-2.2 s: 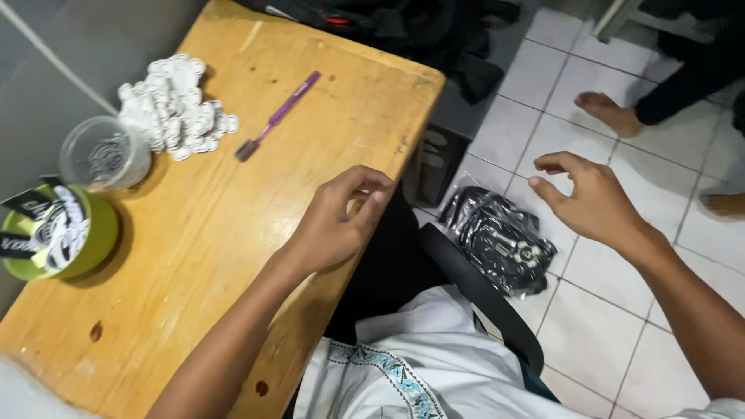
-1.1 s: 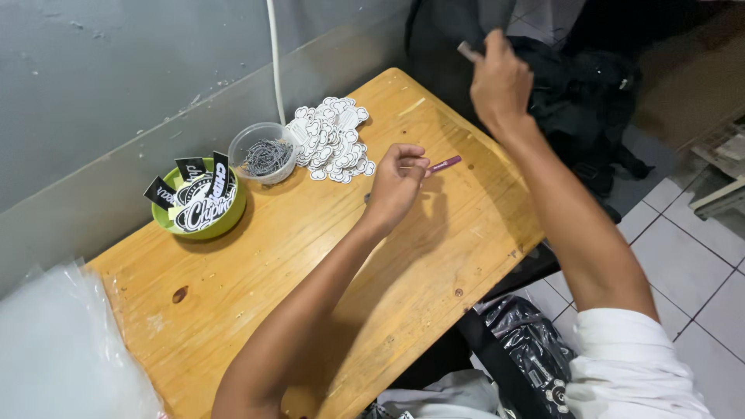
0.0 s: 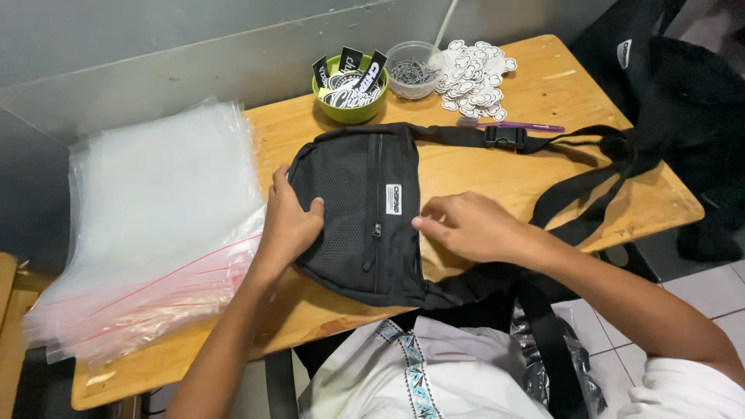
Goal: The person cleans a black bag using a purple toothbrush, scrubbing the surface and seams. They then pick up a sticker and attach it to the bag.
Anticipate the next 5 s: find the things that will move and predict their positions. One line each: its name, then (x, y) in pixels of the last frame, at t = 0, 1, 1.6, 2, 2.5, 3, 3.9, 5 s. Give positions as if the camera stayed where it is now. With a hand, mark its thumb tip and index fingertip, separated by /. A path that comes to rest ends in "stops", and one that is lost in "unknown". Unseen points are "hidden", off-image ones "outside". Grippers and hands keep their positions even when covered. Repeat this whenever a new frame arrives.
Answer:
black waist bag: (356, 215) (359, 184) (336, 190) (331, 183) (348, 179) (347, 178) (341, 185) (342, 185)
left hand: (319, 201)/(290, 169) (363, 246)/(383, 217) (416, 193)/(426, 181) (408, 199)/(408, 201) (428, 214)/(431, 221) (396, 215)/(406, 205) (412, 196)/(418, 210) (413, 194)/(422, 203)
right hand: (425, 216)/(432, 212) (489, 184)/(472, 166) (416, 207)/(397, 155) (444, 108)/(412, 119) (470, 86)/(436, 108) (425, 206)/(415, 180) (439, 126)/(440, 133) (416, 167)/(418, 149)

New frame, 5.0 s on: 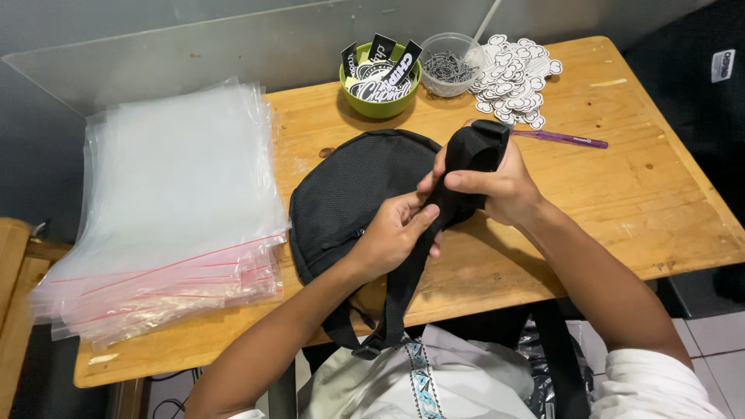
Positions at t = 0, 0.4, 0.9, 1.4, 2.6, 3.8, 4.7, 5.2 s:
black waist bag: (367, 198) (376, 202) (370, 207) (378, 215) (423, 202) (420, 204) (423, 207) (426, 210)
left hand: (439, 207)/(448, 217) (437, 246)/(437, 248) (414, 226)/(411, 233) (388, 263)/(382, 243) (395, 230)/(420, 227) (367, 262)/(365, 240) stops
right hand: (446, 180)/(451, 159) (491, 149)/(475, 125) (444, 218)/(428, 198) (471, 220)/(478, 198) (401, 236)/(418, 233) (505, 241)/(499, 231) (512, 262)/(510, 249) (488, 268)/(500, 259)

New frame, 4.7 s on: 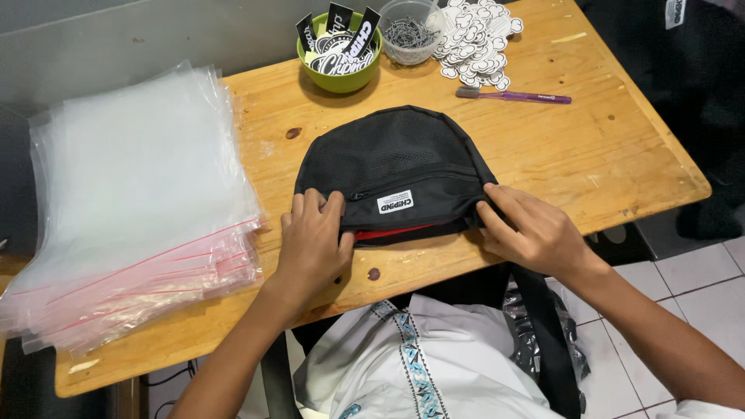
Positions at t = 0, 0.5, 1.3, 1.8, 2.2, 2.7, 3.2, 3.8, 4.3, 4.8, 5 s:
black waist bag: (393, 177) (397, 179) (407, 190) (411, 186) (410, 186) (410, 191) (412, 180) stops
purple toothbrush: (513, 97) (513, 97) (513, 97) (513, 97) (513, 97) (513, 97) (513, 97) (479, 109) (407, 187) (399, 228) (408, 138)
left hand: (344, 236)/(339, 220) (345, 236)/(342, 219) (363, 205)/(357, 174) (390, 194)/(382, 148) (379, 193)/(386, 143) (396, 214)/(388, 166) (371, 202)/(346, 200) (344, 183)/(359, 161) (340, 188)/(361, 167) (344, 182)/(359, 167) (353, 166)/(345, 159)
right hand: (482, 221)/(480, 208) (462, 230)/(472, 219) (441, 230)/(442, 220) (394, 231)/(401, 174) (403, 220)/(412, 160) (411, 210)/(413, 158) (415, 179)/(409, 153) (483, 128)/(488, 119) (431, 205)/(421, 197) (417, 223)/(415, 223) (427, 146)/(421, 140)

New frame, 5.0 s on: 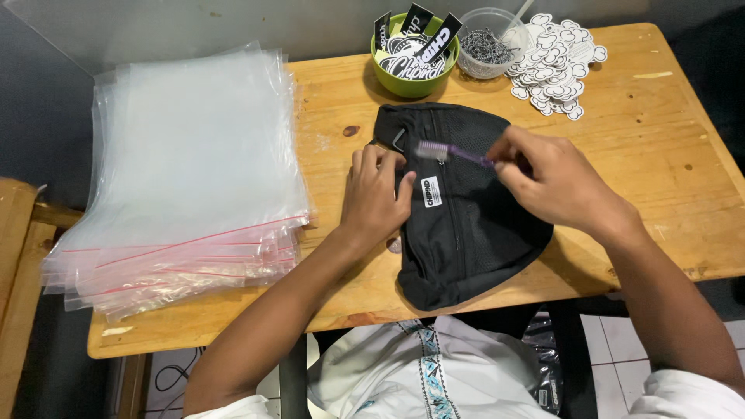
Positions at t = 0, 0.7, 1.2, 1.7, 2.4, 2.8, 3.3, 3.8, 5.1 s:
black waist bag: (468, 203) (464, 214) (467, 214) (461, 214) (462, 214) (462, 213) (461, 216) stops
purple toothbrush: (480, 159) (469, 118) (461, 161) (466, 197) (466, 222) (485, 299) (506, 283) (596, 259) (527, 139)
left hand: (411, 176)/(403, 168) (427, 143)/(408, 152) (406, 141)/(393, 158) (409, 145)/(399, 155) (401, 190)/(392, 188) (404, 190)/(395, 191) (417, 193)/(411, 181) (466, 250)/(465, 215) (461, 249)/(493, 230)
right hand: (497, 171)/(491, 163) (476, 139)/(476, 127) (469, 169)/(469, 165) (476, 204)/(479, 200) (480, 234)/(472, 234) (507, 304)/(498, 304) (533, 301)/(519, 297) (623, 284)/(611, 276) (526, 161)/(525, 145)

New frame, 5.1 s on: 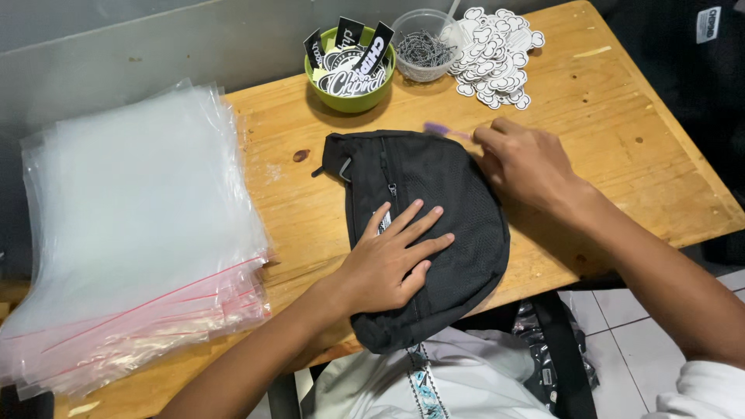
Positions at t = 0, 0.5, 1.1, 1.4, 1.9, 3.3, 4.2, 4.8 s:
purple toothbrush: (475, 139) (428, 140) (443, 250) (457, 213) (458, 111) (574, 239) (509, 163) (526, 162)
left hand: (424, 263)/(453, 238) (424, 263)/(451, 238) (363, 219)/(369, 176) (399, 224)/(383, 181) (401, 228)/(401, 196) (472, 218)/(505, 209) (484, 216)/(509, 205) (449, 168)/(468, 141)
right hand: (477, 162)/(473, 145) (439, 146)/(430, 139) (467, 256)/(463, 254) (478, 218)/(473, 214) (465, 136)/(459, 127) (584, 260)/(575, 249) (521, 175)/(514, 161) (537, 172)/(529, 164)

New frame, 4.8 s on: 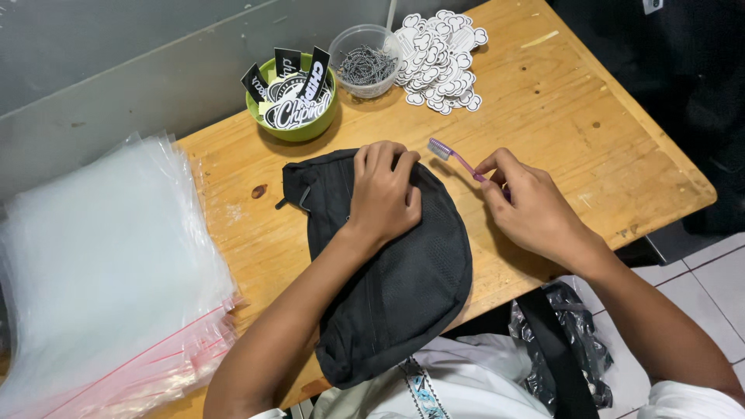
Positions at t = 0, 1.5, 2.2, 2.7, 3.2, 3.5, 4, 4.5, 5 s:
black waist bag: (384, 262) (379, 264) (376, 266) (366, 256) (359, 192) (378, 245) (375, 248) (376, 242) (375, 238)
purple toothbrush: (475, 173) (529, 302) (532, 233) (447, 251) (508, 101) (422, 154) (336, 174) (348, 218) (412, 341)
left hand: (403, 187)/(417, 158) (454, 287)/(426, 290) (439, 276)/(426, 282) (333, 272)/(345, 263) (309, 292)/(306, 263) (325, 247)/(319, 239) (313, 233)/(305, 247) (303, 238)/(298, 245) (309, 238)/(301, 244)
right hand: (487, 183)/(479, 174) (550, 314)/(546, 308) (548, 258)/(544, 258) (461, 241)/(436, 234) (464, 135)/(456, 125) (427, 169)/(433, 166) (348, 175)/(350, 172) (358, 213)/(370, 229) (426, 333)/(431, 332)

